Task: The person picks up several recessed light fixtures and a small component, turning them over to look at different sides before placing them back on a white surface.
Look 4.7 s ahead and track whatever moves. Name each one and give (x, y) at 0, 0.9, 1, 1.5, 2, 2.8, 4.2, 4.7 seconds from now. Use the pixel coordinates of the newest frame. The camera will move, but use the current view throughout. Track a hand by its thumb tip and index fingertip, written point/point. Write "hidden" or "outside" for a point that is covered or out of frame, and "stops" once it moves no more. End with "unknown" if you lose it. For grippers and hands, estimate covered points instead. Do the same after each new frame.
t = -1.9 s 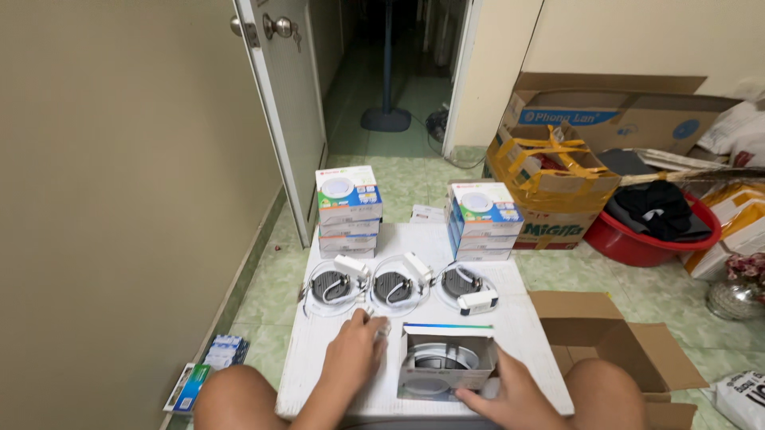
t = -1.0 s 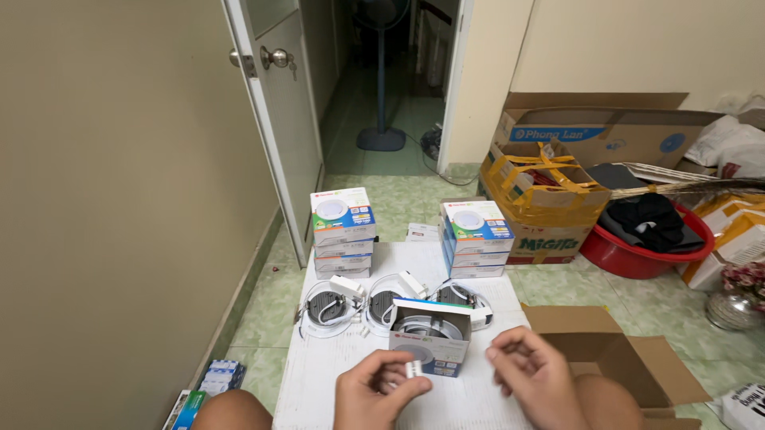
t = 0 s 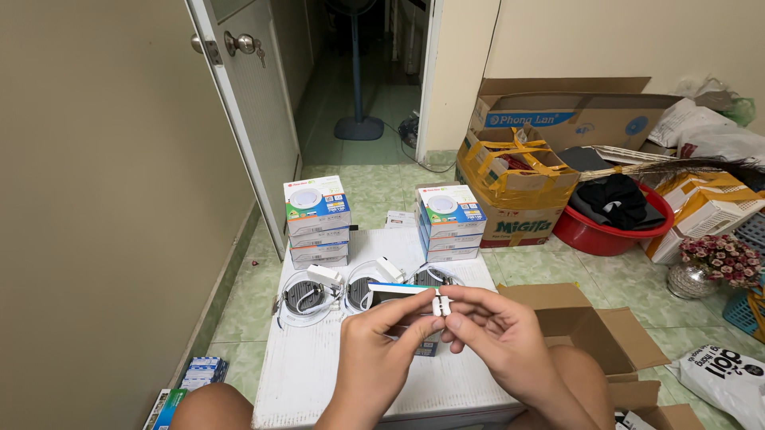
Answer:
left hand: (436, 320)/(435, 293) (441, 323)/(444, 303) (440, 320)/(444, 305) (439, 321)/(442, 301) (443, 325)/(443, 296) (446, 329)/(444, 300) stops
right hand: (450, 322)/(439, 292) (451, 327)/(448, 302) stops

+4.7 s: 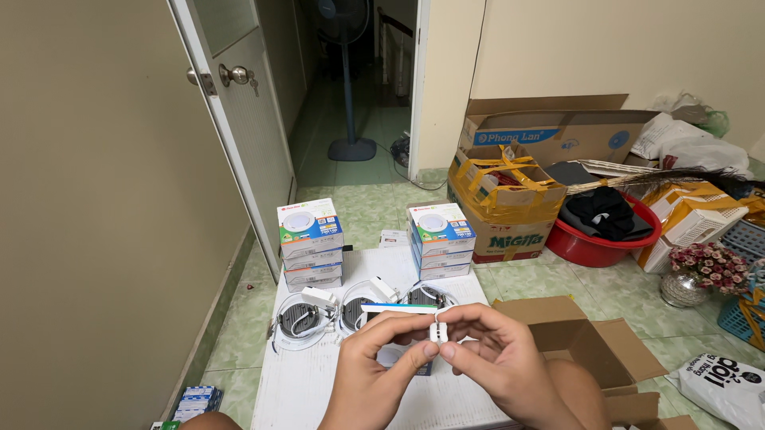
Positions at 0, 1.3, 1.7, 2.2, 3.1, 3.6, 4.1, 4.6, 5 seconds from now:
small white wire connector: (439, 332) (433, 333) (432, 334) (436, 335) (429, 336) (453, 322) (457, 368) hidden hidden
recessed light retail box: (399, 334) (399, 334) (399, 334) (399, 334) (399, 334) (401, 337) (400, 356) (400, 346) (403, 344)
left hand: (436, 345)/(437, 321) (422, 334)/(432, 315) (425, 335)/(429, 315) (427, 336)/(424, 314) (416, 333)/(429, 313) (379, 320)/(378, 292) (376, 343)/(377, 333) (376, 332)/(376, 326) (383, 328)/(384, 314)
right hand: (443, 349)/(439, 323) (434, 348)/(434, 323) (433, 350)/(432, 324) (434, 350)/(436, 325) (431, 348)/(431, 327) (456, 336)/(457, 314) (460, 381)/(453, 362) (434, 367)/(432, 346) (439, 340)/(437, 316)

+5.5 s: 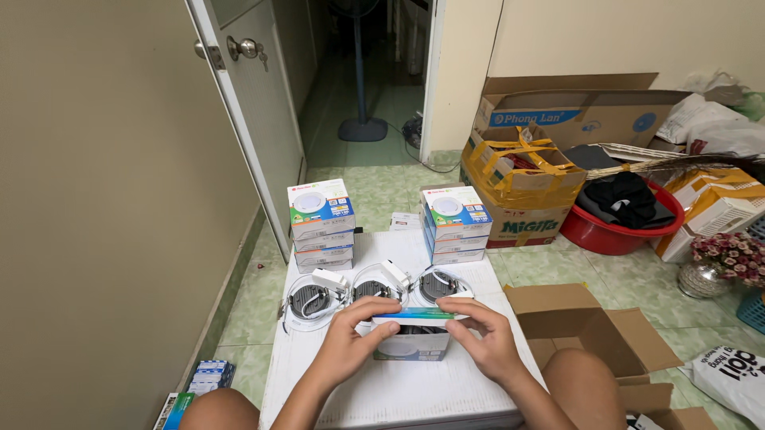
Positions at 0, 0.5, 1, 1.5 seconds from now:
recessed light retail box: (411, 333) (410, 331) (411, 328) (418, 234)
left hand: (398, 326)/(402, 308) (395, 331)/(403, 313) (395, 336)/(383, 292) (362, 339)/(356, 321)
right hand: (449, 326)/(439, 306) (445, 330)/(439, 319) (436, 347)/(443, 300) (422, 271)/(438, 253)

